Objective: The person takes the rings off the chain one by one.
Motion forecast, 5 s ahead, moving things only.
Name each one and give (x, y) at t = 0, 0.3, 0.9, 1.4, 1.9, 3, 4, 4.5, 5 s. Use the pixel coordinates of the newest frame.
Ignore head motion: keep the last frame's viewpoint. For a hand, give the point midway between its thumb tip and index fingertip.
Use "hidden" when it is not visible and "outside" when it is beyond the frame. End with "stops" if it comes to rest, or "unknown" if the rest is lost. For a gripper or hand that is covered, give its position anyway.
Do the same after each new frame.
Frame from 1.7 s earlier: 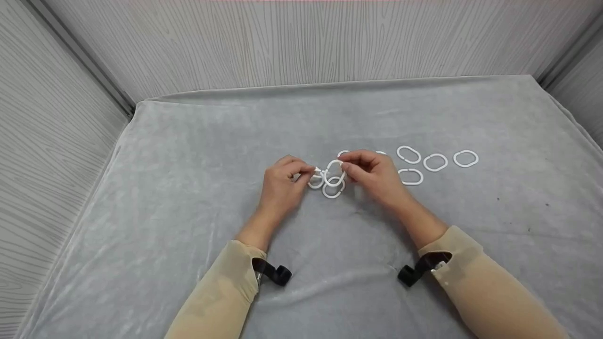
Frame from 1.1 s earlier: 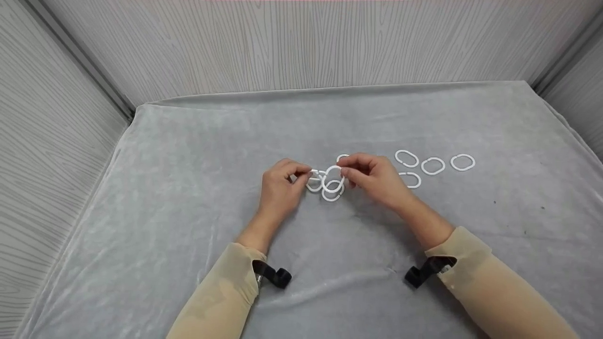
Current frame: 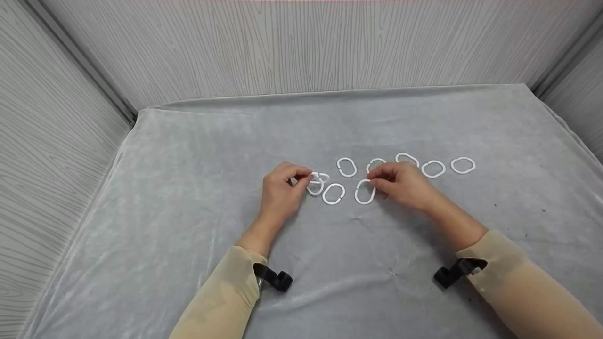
right hand: (365, 178) (366, 179) (357, 171) (338, 164) (331, 163) (326, 171) (325, 174) (328, 170) (328, 170)

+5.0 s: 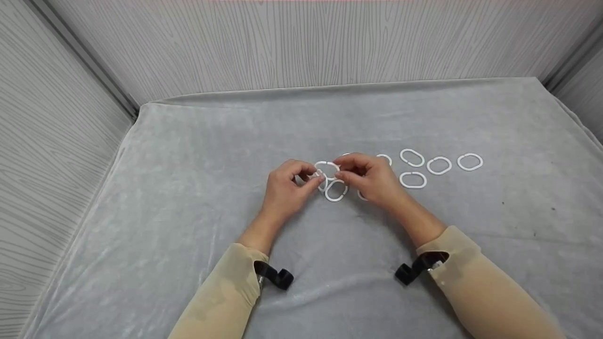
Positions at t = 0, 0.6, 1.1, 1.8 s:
left hand: (316, 171) (319, 183) (319, 183) (316, 178)

